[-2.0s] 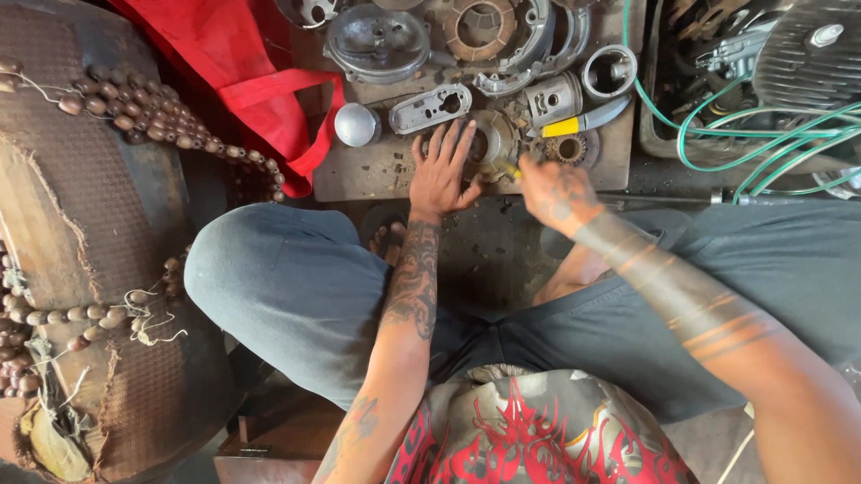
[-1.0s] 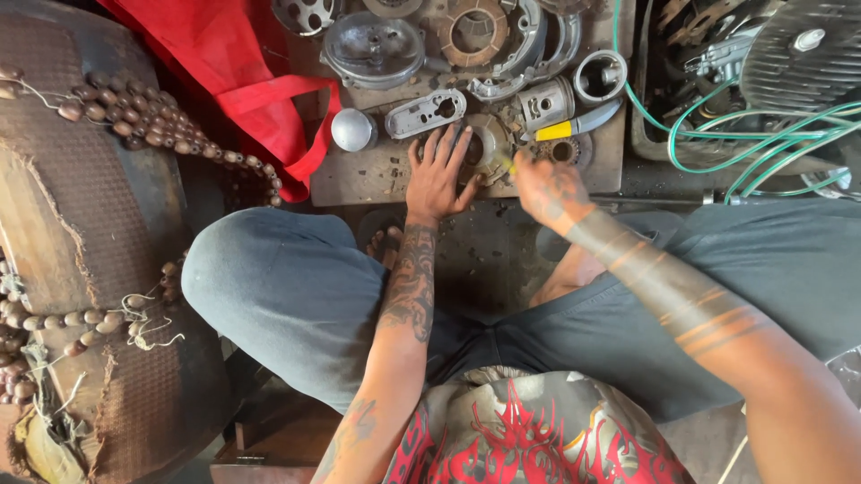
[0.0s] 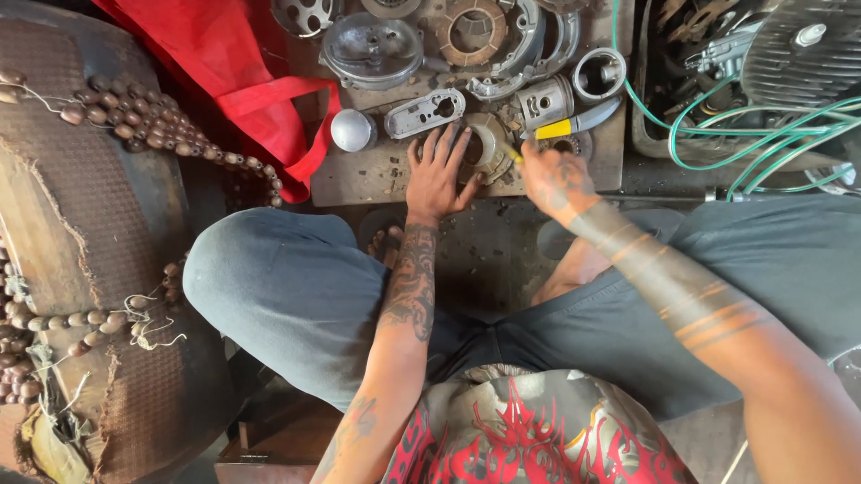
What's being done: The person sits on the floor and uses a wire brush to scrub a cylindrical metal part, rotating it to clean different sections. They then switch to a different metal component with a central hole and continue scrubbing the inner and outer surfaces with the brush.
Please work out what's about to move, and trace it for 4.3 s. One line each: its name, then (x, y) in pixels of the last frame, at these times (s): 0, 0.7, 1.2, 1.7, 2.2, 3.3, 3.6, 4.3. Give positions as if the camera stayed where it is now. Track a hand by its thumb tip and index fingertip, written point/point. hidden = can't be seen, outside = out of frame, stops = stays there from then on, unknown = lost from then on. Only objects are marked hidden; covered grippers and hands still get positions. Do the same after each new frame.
yellow-handled wire brush: (517, 157) (503, 173) (498, 171) (511, 152) (506, 163) (499, 167) (502, 165) (517, 138)
right hand: (516, 168)/(520, 146) (506, 185)/(514, 157) (499, 174)/(512, 168) (508, 169)/(517, 143) (516, 170)/(519, 148) (506, 168)/(520, 143) (508, 164)/(528, 140) (525, 151)/(526, 123)

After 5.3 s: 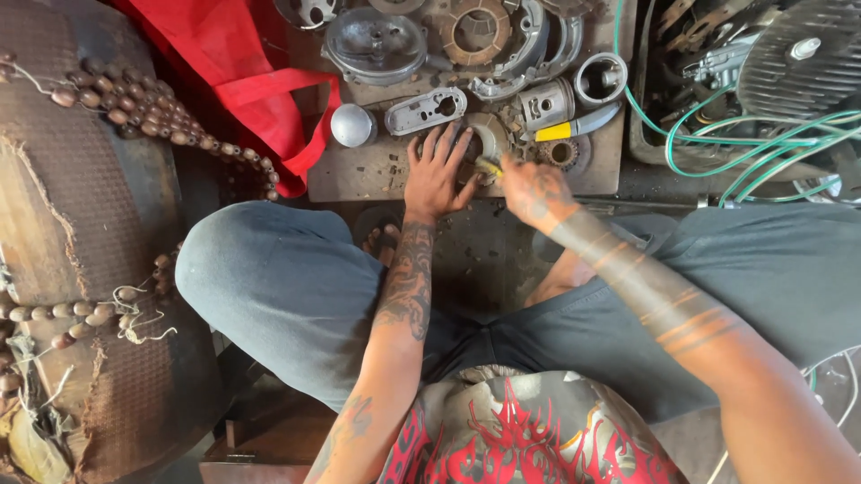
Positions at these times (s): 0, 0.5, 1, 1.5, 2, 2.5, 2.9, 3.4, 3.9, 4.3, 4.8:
yellow-handled wire brush: (495, 171) (499, 170) (517, 175) (556, 186) (578, 156) (604, 142) (632, 132) (560, 143) (635, 101) (587, 130) (602, 137)
grooved metal clutch ring: (475, 145) (474, 147) (476, 144) (473, 146) (478, 144) (523, 138) (512, 162) (462, 159) (458, 140) (477, 135) (492, 136)
left hand: (481, 174)/(470, 129) (477, 173)/(468, 129) (481, 173)/(468, 136) (488, 172)/(476, 160) (493, 174)/(479, 165) (532, 192)/(526, 174) (494, 223)/(460, 177) (350, 132)/(510, 104) (344, 147)/(492, 42) (393, 139)/(490, 81) (417, 123)/(511, 73)
right hand: (507, 176)/(514, 156) (512, 175)/(518, 150) (529, 186)/(534, 171) (556, 193)/(570, 190) (577, 172)/(595, 170) (583, 149)/(598, 152) (595, 141)/(582, 141) (514, 161)/(539, 138) (609, 128)/(590, 146) (548, 109)/(569, 124) (545, 122)/(563, 136)

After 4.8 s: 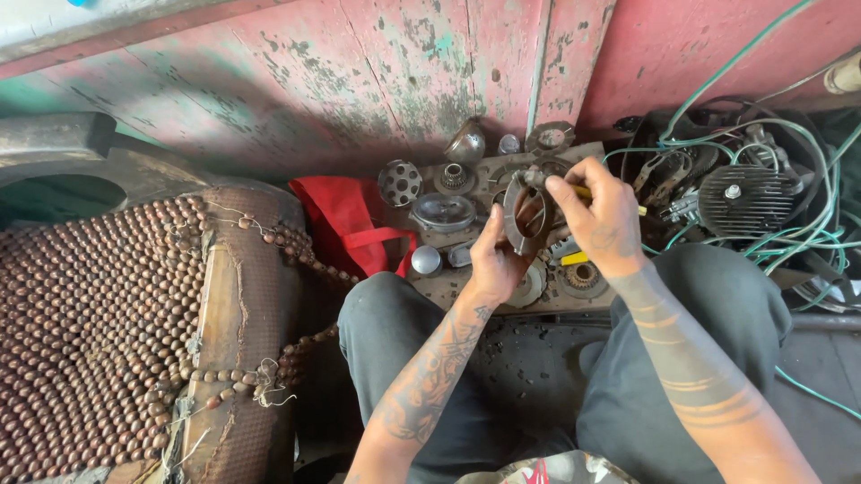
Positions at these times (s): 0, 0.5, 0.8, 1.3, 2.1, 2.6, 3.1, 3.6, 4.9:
yellow-handled wire brush: (576, 190) (564, 194) (553, 199) (551, 206) (558, 217) (563, 193) (556, 201) (545, 211) (550, 197)
left hand: (488, 206)/(531, 185) (504, 206)/(537, 221) (507, 220)/(536, 184) (519, 222)/(542, 182) (489, 209)/(538, 197) (495, 201)/(543, 191) (496, 208)/(550, 200) (500, 208)/(554, 193) (493, 202)/(549, 194)
right hand: (546, 183)/(560, 197) (543, 191)/(555, 211) (541, 197)/(550, 216) (546, 195)/(549, 219) (529, 202)/(545, 229) (542, 193)/(559, 215) (537, 197)/(553, 223) (533, 204)/(549, 235) (539, 201)/(540, 212)

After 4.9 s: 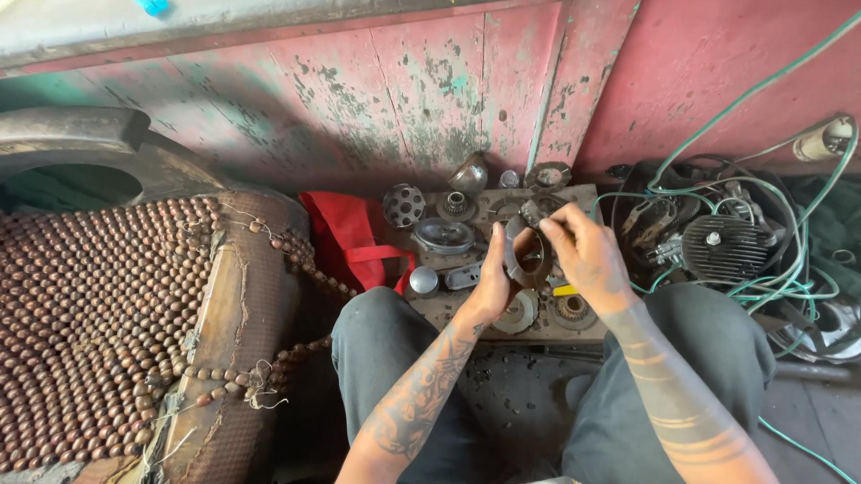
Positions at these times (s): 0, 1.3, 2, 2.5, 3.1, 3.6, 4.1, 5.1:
yellow-handled wire brush: (552, 225) (541, 238) (543, 233) (544, 230) (540, 238) (549, 228) (551, 227) (547, 204)
grooved metal clutch ring: (527, 250) (522, 245) (523, 247) (533, 249) (526, 244) (539, 252) (535, 252) (542, 237)
left hand: (496, 228)/(547, 225) (494, 229)/(536, 221) (500, 226)/(536, 217) (521, 231)/(536, 214) (507, 226)/(539, 226) (526, 236)/(542, 217) (518, 236)/(544, 227) (520, 211)/(545, 213)
right hand: (541, 227)/(541, 238) (529, 232)/(530, 247) (536, 232)/(537, 240) (540, 229)/(542, 240) (531, 234)/(535, 245) (543, 228)/(545, 239) (545, 231)/(546, 244) (550, 210)/(554, 219)

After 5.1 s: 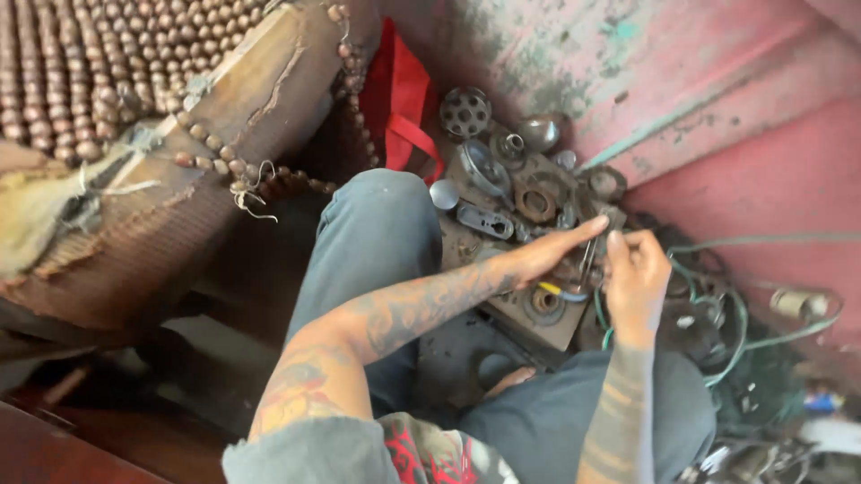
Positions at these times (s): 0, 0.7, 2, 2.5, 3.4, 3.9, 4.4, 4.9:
yellow-handled wire brush: (616, 229) (566, 244) (620, 287) (621, 274) (617, 273) (610, 280) (586, 272) (594, 277)
grooved metal clutch ring: (592, 255) (545, 255) (578, 295) (567, 281) (567, 275) (558, 271) (550, 269) (554, 278)
left hand: (601, 220)/(603, 235) (560, 215)/(556, 227) (588, 246)/(591, 272) (569, 235)/(595, 264) (566, 226)/(581, 247) (542, 224)/(594, 265) (546, 230)/(577, 258) (554, 230)/(588, 261)
right hand: (615, 236)/(610, 245) (562, 244)/(557, 257) (612, 283)/(603, 295) (613, 277)/(607, 291) (612, 274)/(610, 290) (599, 272)/(591, 285) (585, 269)/(580, 283) (594, 266)/(590, 281)

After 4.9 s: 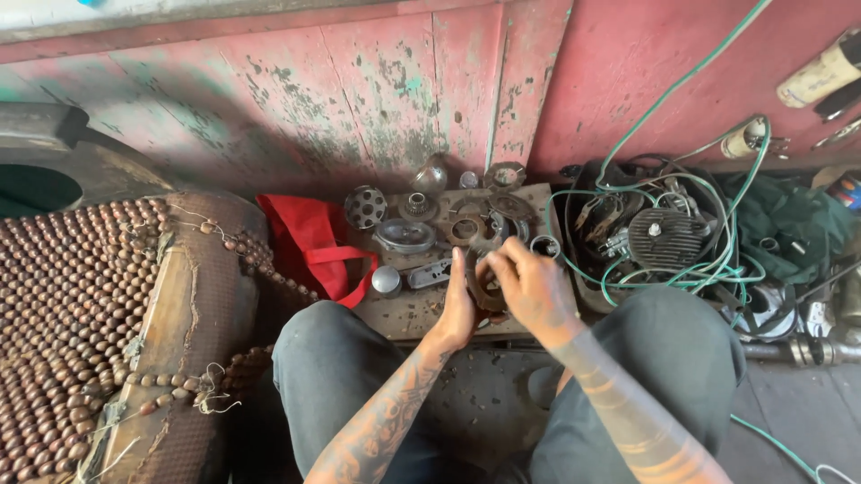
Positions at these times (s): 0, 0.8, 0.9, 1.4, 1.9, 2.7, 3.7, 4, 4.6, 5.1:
yellow-handled wire brush: (498, 265) (498, 264) (492, 269) (498, 258) (504, 245) (500, 247) (501, 253) (499, 252) (495, 258) (496, 260)
left hand: (453, 250)/(505, 249) (456, 242)/(503, 254) (462, 249)/(502, 268) (459, 253)/(502, 248) (458, 237)/(491, 231) (453, 250)/(500, 243) (446, 247)/(503, 252) (447, 246)/(493, 253) (443, 247)/(500, 250) (448, 237)/(491, 252)

